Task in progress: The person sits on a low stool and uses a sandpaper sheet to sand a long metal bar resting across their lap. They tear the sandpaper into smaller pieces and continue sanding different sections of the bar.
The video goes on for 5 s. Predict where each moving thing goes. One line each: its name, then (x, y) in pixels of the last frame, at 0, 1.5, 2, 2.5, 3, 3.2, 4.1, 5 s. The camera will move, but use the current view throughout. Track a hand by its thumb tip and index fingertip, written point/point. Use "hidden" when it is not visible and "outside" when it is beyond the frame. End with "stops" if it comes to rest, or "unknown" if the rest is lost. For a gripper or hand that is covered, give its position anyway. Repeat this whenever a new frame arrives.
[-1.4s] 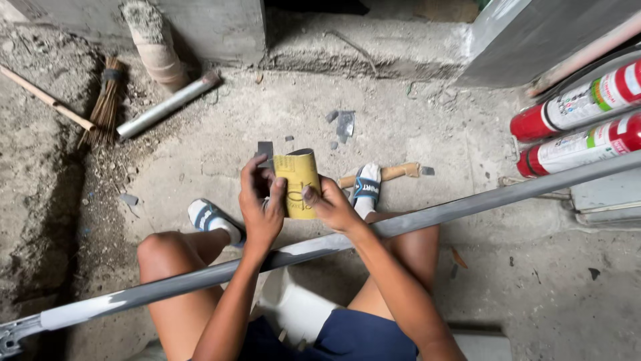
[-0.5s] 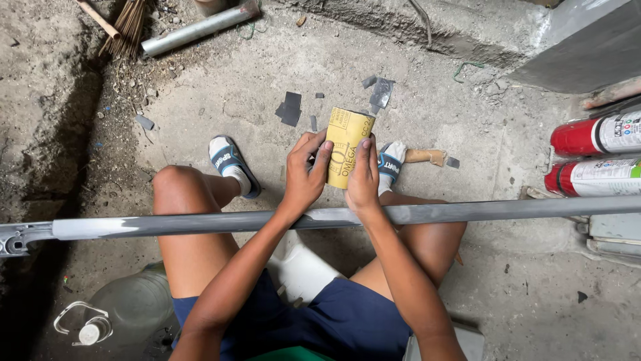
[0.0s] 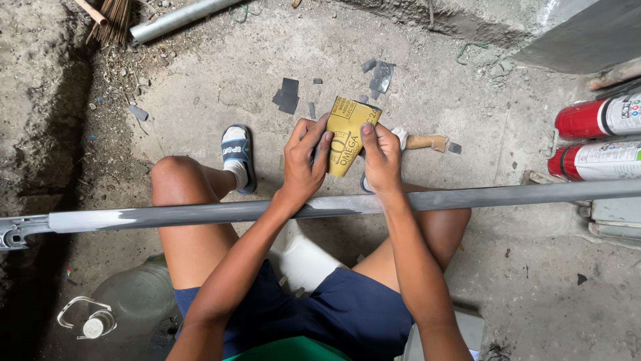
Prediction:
yellow-backed sandpaper sheet: (350, 134) (350, 130) (345, 116) (355, 111) (362, 107) (371, 113) (377, 120) (378, 99)
left hand: (330, 134)/(330, 112) (321, 120)/(331, 115) (320, 109)/(334, 104) (331, 101)/(344, 95) (339, 99)/(354, 92) (347, 101)/(360, 95) (353, 108)/(363, 104) (354, 85)/(364, 80)
right hand: (368, 127)/(350, 125) (347, 154)/(349, 163) (335, 166)/(330, 166) (365, 129)/(351, 143) (375, 104)/(369, 127) (397, 96)/(376, 112) (421, 77)/(409, 110) (386, 113)/(373, 116)

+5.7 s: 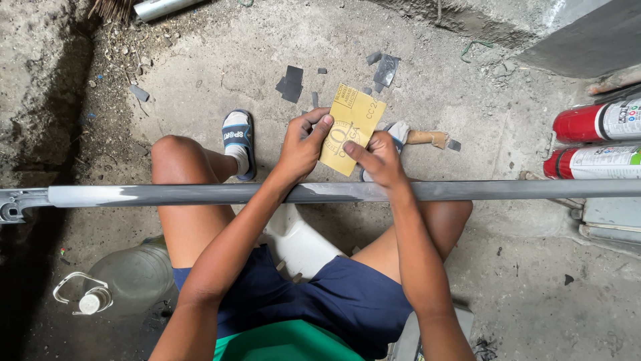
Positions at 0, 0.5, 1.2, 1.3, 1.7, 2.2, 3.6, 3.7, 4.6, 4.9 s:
yellow-backed sandpaper sheet: (352, 128) (354, 124) (364, 98) (369, 98) (378, 109) (392, 115) (405, 116) (463, 99) (402, 114) (413, 119)
dark gray sandpaper piece: hidden hidden hidden hidden hidden hidden (353, 120) (328, 104) (338, 103) (357, 114)
left hand: (332, 118)/(341, 115) (333, 113)/(343, 111) (342, 116)/(349, 102) (343, 129)/(359, 103) (361, 141)/(373, 101) (367, 141)/(380, 100) (338, 89)/(342, 102) (322, 85)/(330, 101) (322, 81)/(330, 74) (341, 89)/(350, 70)
right hand: (349, 147)/(341, 144) (347, 153)/(340, 157) (358, 137)/(379, 92) (354, 146)/(371, 95) (377, 133)/(363, 106) (395, 137)/(380, 101) (425, 96)/(422, 128) (488, 88)/(463, 113) (404, 113)/(403, 97) (413, 123)/(413, 106)

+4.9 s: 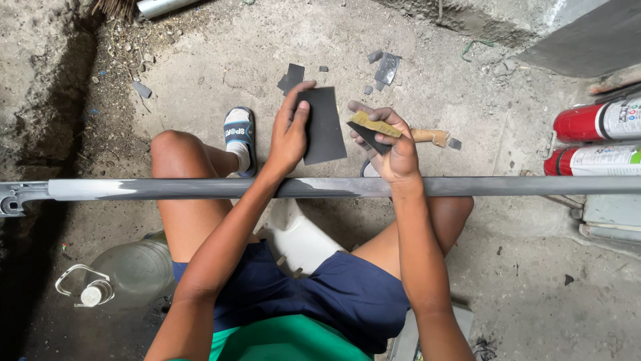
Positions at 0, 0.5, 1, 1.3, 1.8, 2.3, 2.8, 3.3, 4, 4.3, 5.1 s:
yellow-backed sandpaper sheet: (374, 130) (366, 129) (355, 126) (352, 129) (348, 123) (357, 125) (359, 130) (359, 133) (360, 134) (364, 132) (361, 127)
dark gray sandpaper piece: (322, 125) (333, 150) (335, 151) (339, 154) (339, 149) (343, 156) (340, 161) (340, 164) (342, 166) (346, 164) (350, 161)
left hand: (305, 102)/(314, 84) (326, 121)/(337, 124) (344, 123)/(341, 112) (338, 117)/(344, 111) (336, 112)/(338, 108) (341, 120)/(341, 112) (345, 119)/(345, 116) (346, 120)/(344, 119) (348, 118)/(342, 124) (353, 119)/(345, 123) (349, 113)/(341, 119)
right hand: (373, 134)/(373, 119) (377, 123)/(369, 113) (365, 121)/(375, 88) (355, 126)/(372, 91) (360, 127)/(367, 104) (369, 130)/(370, 117) (375, 131)/(375, 125) (375, 128)/(375, 129) (374, 128)/(377, 133) (386, 120)/(385, 121) (381, 133)/(381, 128)

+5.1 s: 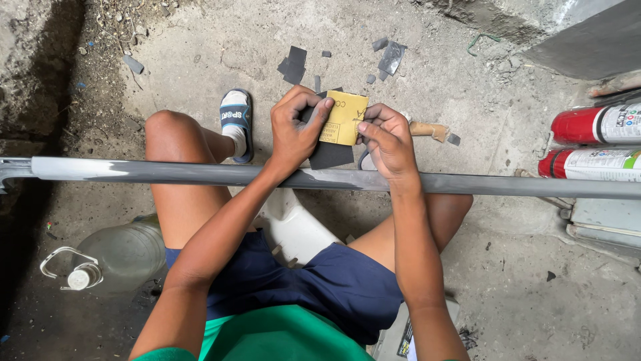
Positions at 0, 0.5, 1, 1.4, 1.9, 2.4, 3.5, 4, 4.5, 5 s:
yellow-backed sandpaper sheet: (343, 117) (338, 114) (341, 114) (352, 115) (351, 111) (363, 102) (341, 100) (342, 100) (342, 106) (346, 111)
dark gray sandpaper piece: (330, 150) (327, 148) (330, 149) (337, 149) (339, 146) (346, 144) (326, 149) (326, 149) (327, 160) (327, 165)
left hand: (331, 102)/(323, 108) (324, 97)/(317, 103) (328, 98)/(321, 104) (338, 102)/(330, 107) (338, 97)/(330, 102) (350, 105)/(342, 106) (330, 103)/(321, 114) (330, 104)/(321, 115) (345, 124)/(347, 115) (351, 130)/(352, 118)
right hand: (363, 124)/(363, 119) (355, 132)/(354, 122) (356, 131)/(359, 127) (367, 121)/(371, 124) (368, 121)/(370, 123) (381, 113)/(381, 114) (357, 126)/(357, 116) (358, 124)/(359, 113) (363, 122)/(364, 121) (365, 120)/(368, 121)

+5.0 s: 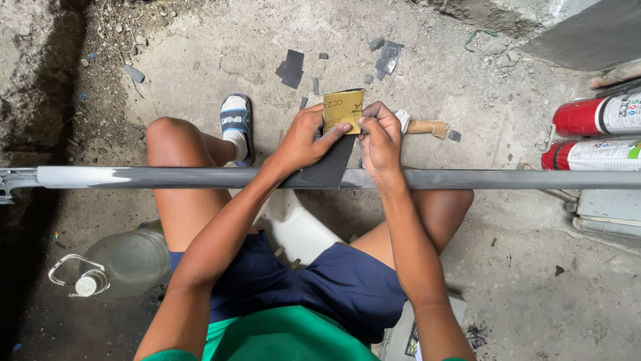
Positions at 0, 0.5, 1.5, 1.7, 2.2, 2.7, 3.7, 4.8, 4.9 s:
yellow-backed sandpaper sheet: (344, 111) (345, 119) (331, 117) (335, 116) (356, 147) (332, 123) (336, 127) (339, 139) (338, 139)
dark gray sandpaper piece: (327, 162) (329, 168) (330, 172) (332, 171) (342, 197) (336, 173) stops
left hand: (348, 128)/(349, 118) (350, 134)/(352, 124) (348, 137)/(347, 128) (351, 135)/(349, 127) (362, 162)/(362, 151) (348, 138)/(347, 131) (350, 143)/(349, 137) (345, 130)/(340, 141) (344, 129)/(337, 141)
right hand: (362, 119)/(365, 119) (363, 118)/(367, 119) (352, 120)/(354, 123) (355, 117)/(356, 122) (377, 96)/(378, 98) (355, 123)/(355, 125) (358, 122)/(357, 114) (357, 123)/(357, 120) (355, 124)/(355, 119)

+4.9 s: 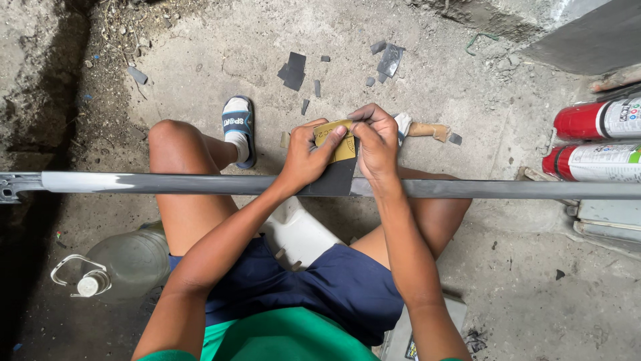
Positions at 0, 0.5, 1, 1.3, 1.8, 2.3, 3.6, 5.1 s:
yellow-backed sandpaper sheet: (337, 139) (332, 131) (331, 131) (323, 127) (321, 126) (321, 121) (323, 118) (365, 113)
dark gray sandpaper piece: (333, 175) (333, 170) (332, 170) (330, 165) (329, 163) (332, 156) (332, 149) (336, 148)
left hand: (342, 129)/(335, 141) (337, 123)/(327, 138) (336, 121)/(326, 139) (329, 114)/(325, 132) (325, 114)/(328, 128) (325, 110)/(322, 129) (322, 120)/(331, 100) (326, 110)/(325, 123)
right hand: (354, 124)/(354, 119) (349, 127)/(354, 113) (349, 129)/(360, 112) (343, 127)/(353, 109) (341, 128)/(349, 115) (344, 126)/(357, 120) (323, 154)/(332, 107) (373, 110)/(362, 111)

